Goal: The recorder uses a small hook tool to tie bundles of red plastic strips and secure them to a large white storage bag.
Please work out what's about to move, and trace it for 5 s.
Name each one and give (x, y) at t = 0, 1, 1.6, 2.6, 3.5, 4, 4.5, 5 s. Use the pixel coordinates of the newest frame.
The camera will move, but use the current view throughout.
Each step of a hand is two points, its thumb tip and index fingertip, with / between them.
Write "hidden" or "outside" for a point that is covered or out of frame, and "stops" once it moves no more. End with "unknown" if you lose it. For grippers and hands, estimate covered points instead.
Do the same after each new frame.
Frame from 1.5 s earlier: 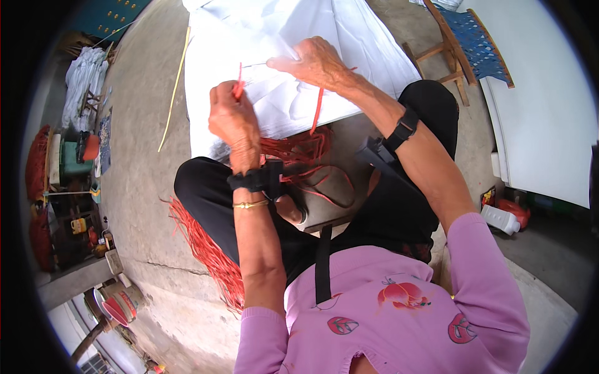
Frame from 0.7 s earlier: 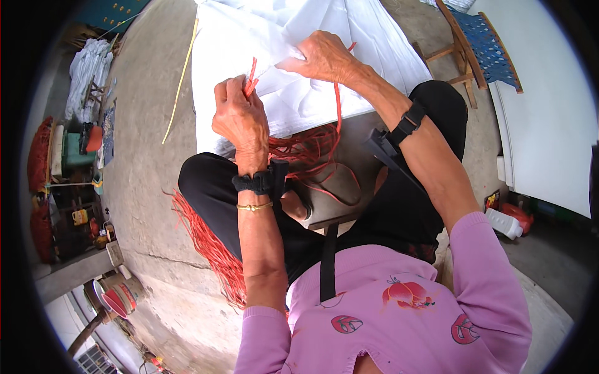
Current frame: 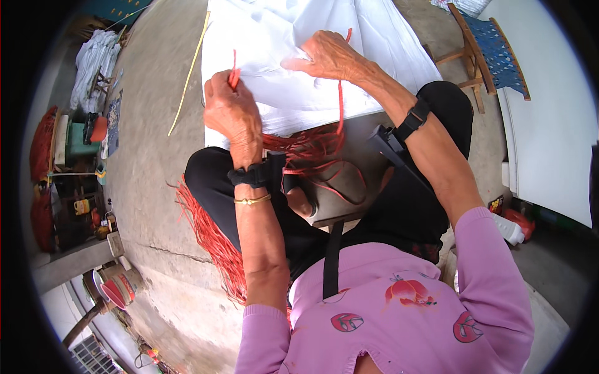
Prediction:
long metal hook needle: hidden (277, 75) hidden (292, 74) hidden hidden hidden hidden
bundle of red plastic strips: (285, 145) (297, 145) (312, 146) (302, 140) (304, 145) (313, 142) stops
single red plastic strip: (341, 103) (337, 106) (336, 105) (352, 114) (348, 108) (347, 105) (352, 101) (350, 100)
large white woven bag: (276, 42) (278, 42) (281, 40) (286, 48) (285, 45) (286, 43) (285, 41) (291, 38)
left hand: (234, 78)/(232, 76) (252, 82)/(251, 74) (296, 82)/(287, 78) (257, 83)/(257, 77) (279, 76)/(272, 71) (297, 79)/(294, 80) (300, 73)/(289, 68) (282, 80)/(282, 79)
right hand: (285, 65)/(318, 61) (286, 75)/(321, 62) (284, 58)/(313, 61) (301, 72)/(320, 65) (288, 62)/(325, 61) (295, 53)/(326, 56) (303, 49)/(327, 51) (302, 48)/(327, 53)

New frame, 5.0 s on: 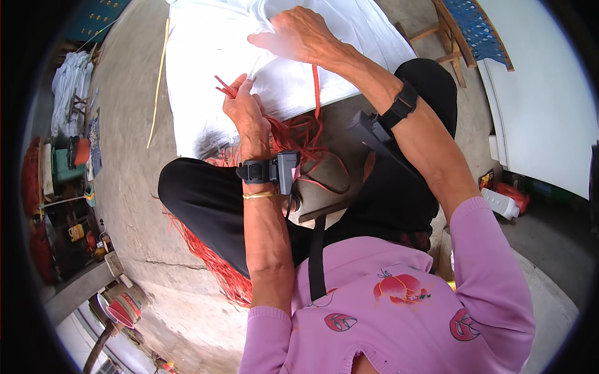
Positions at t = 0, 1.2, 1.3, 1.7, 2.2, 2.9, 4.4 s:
long metal hook needle: hidden (263, 63) hidden hidden hidden hidden (279, 68)
bundle of red plastic strips: (284, 133) (276, 130) (273, 130) (272, 131) (270, 133) (264, 122) (259, 124)
single red plastic strip: (316, 89) (330, 96) (331, 95) (331, 92) (332, 97) (300, 81) (265, 77)
large white woven bag: (248, 33) (250, 33) (247, 33) (251, 33) (252, 38) (244, 18) (237, 12)
left hand: (245, 77)/(246, 76) (238, 60)/(240, 65) (238, 55)/(239, 61) (242, 52)/(241, 49) (240, 51)/(240, 53) (249, 47)/(254, 53) (220, 47)/(241, 58)
right hand: (260, 41)/(287, 42) (276, 59)/(301, 49) (275, 60)/(299, 49) (273, 54)/(293, 45) (273, 60)/(286, 49) (266, 2)/outside (296, 73)/(299, 71)

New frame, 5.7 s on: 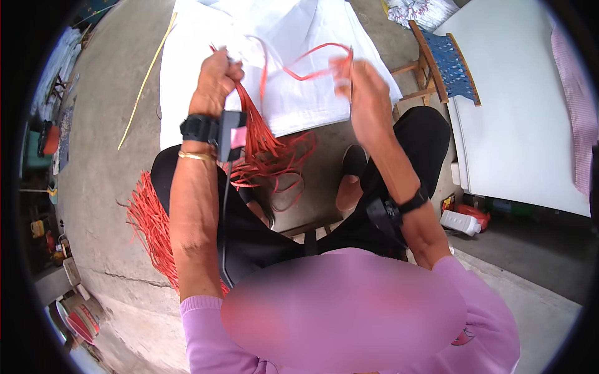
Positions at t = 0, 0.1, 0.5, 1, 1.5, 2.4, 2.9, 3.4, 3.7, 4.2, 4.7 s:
long metal hook needle: (350, 77) (339, 67) (397, 218) (482, 144) (435, 92) (329, 23) (340, 37) (280, 88) (274, 93) (282, 85) (282, 88)
bundle of red plastic strips: (260, 136) (264, 136) (263, 143) (259, 140) (249, 133) (282, 110) (288, 94) (270, 131) (271, 138) (277, 122) (272, 127)
single red plastic strip: (299, 77) (309, 68) (327, 159) (369, 191) (293, 21) outside outside hidden hidden hidden hidden
large white woven bag: (257, 28) (263, 28) (252, 38) (266, 37) outside outside outside hidden hidden hidden hidden
left hand: (224, 48)/(231, 53) (240, 57)/(246, 62) (218, 68)/(223, 69) (246, 60)/(240, 74) (233, 56)/(229, 57) outside/(290, 9) outside (221, 44)/(241, 44) (213, 51)/(240, 48) (223, 40)/(266, 47) (207, 42)/(251, 44)
right hand: (357, 63)/(345, 78) (344, 28)/(330, 43) (397, 214)/(407, 226) (488, 122)/(484, 130) outside (320, 2)/(313, 5) (321, 14)/(318, 28) (266, 101)/(268, 106) (259, 108)/(263, 110) (273, 93)/(282, 107) (272, 103)/(273, 105)

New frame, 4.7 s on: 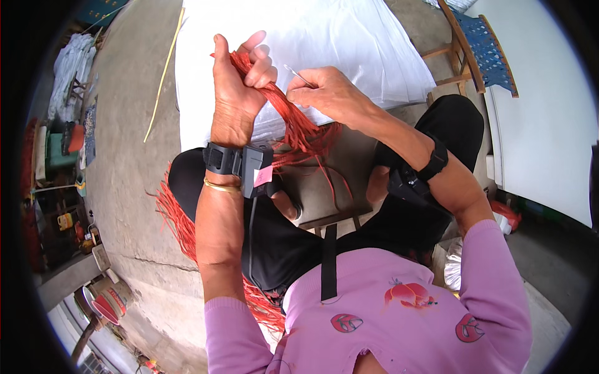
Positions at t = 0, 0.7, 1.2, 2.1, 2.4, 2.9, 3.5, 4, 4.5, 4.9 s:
long metal hook needle: (303, 79) (314, 84) (335, 54) (325, 57) (342, 61) (344, 65) (332, 48) (343, 51) (334, 60) (361, 45)
bundle of red plastic strips: (295, 122) (294, 125) (290, 137) (285, 139) (288, 141) (288, 142) (296, 134) (304, 139) (290, 142) (305, 145)
single red plastic strip: hidden (308, 100) (337, 105) (306, 112) (307, 115) (307, 115) (308, 107) (310, 107) (322, 109) (363, 94)
left hand: (215, 38)/(264, 35) (209, 41)/(253, 37) (286, 58)/(297, 67) (297, 61)/(308, 69) (310, 70)/(317, 78) (311, 70)/(311, 83) (276, 55)/(294, 59) (288, 60)/(303, 64) (285, 54)/(290, 56) (324, 78)/(325, 85)
right hand: (293, 96)/(295, 98) (303, 92)/(309, 100) (323, 61)/(327, 72) (326, 64)/(326, 68) (324, 61)/(329, 66) (319, 69)/(332, 71) (309, 77)/(312, 74) (324, 57)/(315, 62) (317, 66)/(314, 71) (356, 54)/(345, 63)

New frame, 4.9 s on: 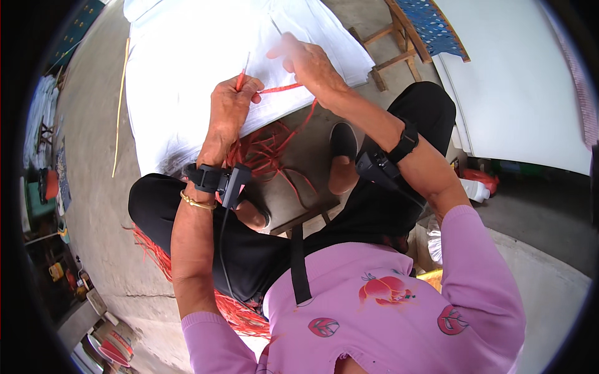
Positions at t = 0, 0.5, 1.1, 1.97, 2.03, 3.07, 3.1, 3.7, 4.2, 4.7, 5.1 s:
long metal hook needle: (285, 39) (315, 75) (322, 59) (313, 51) (319, 42) (259, 57) (259, 58) (269, 58) (272, 65) (271, 50) (266, 70)
bundle of red plastic strips: (251, 150) (250, 148) (273, 156) (267, 145) (265, 144) (267, 131) (267, 131) (272, 142) (274, 148) (275, 143) (268, 147)
single red plastic strip: (298, 87) (315, 129) (320, 122) (317, 124) (319, 118) (319, 125) (318, 126) (322, 125) (314, 127) (326, 118) (310, 127)
large white woven bag: (234, 56) (234, 56) (243, 55) (237, 48) (239, 44) (237, 22) (237, 22) (233, 36) (231, 43) (234, 46) (229, 49)
left hand: (257, 80)/(260, 87) (267, 78)/(261, 79) (295, 97)/(285, 87) (272, 74)/(269, 79) (274, 73)/(269, 78) (232, 56)/(246, 72) (231, 57)/(244, 73) (241, 74)/(233, 87) (246, 78)/(241, 79) (256, 93)/(247, 81) (222, 84)/(219, 77)
right hand: (280, 49)/(274, 61) (319, 68)/(337, 70) (330, 55)/(338, 56) (312, 67)/(319, 53) (318, 58)/(324, 50) (276, 58)/(274, 51) (274, 60)/(270, 53) (287, 58)/(286, 57) (282, 63)/(306, 68) (281, 47)/(307, 58) (276, 69)/(306, 62)

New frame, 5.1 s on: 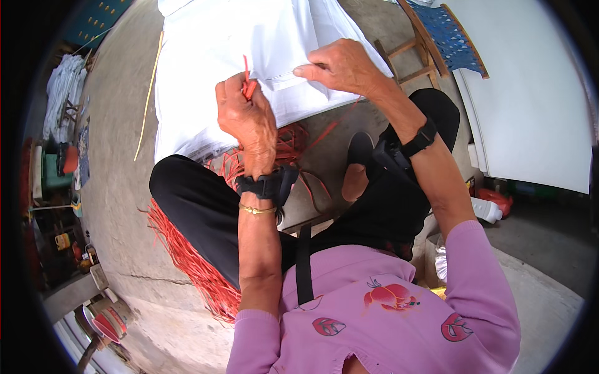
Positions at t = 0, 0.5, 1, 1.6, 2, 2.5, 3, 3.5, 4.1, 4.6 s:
long metal hook needle: (290, 74) (265, 59) hidden hidden hidden hidden (240, 84) (225, 71) (208, 78) (224, 81)
bundle of red plastic strips: (285, 145) (276, 147) (242, 144) (267, 150) (265, 152) (261, 152) (257, 153) (222, 146) (220, 144) (250, 158)
single red plastic strip: (328, 131) (322, 106) (318, 122) (322, 116) (324, 116) (318, 111) (317, 113) (310, 109) (304, 107) (310, 108)
large white woven bag: (257, 51) (249, 55) (241, 58) (241, 58) (238, 61) (237, 59) (236, 57) (232, 48) (230, 48) (231, 56)
left hand: (248, 82)/(246, 76) (242, 98)/(234, 88) (257, 79)/(255, 78) (236, 96)/(238, 82) (224, 102)/(221, 93) (216, 106)/(214, 103) (224, 88)/(221, 88) (234, 84)/(233, 85) (231, 83)/(230, 72) (195, 110)/(194, 102)
right hand: (299, 73)/(327, 70) (271, 52)/(293, 70) (253, 66)/(273, 88) (263, 79)/(292, 86) (257, 75)/(287, 90) (248, 74)/(281, 74) (237, 88)/(264, 77) (226, 68)/(250, 75) (218, 70)/(240, 78) (229, 78)/(258, 71)

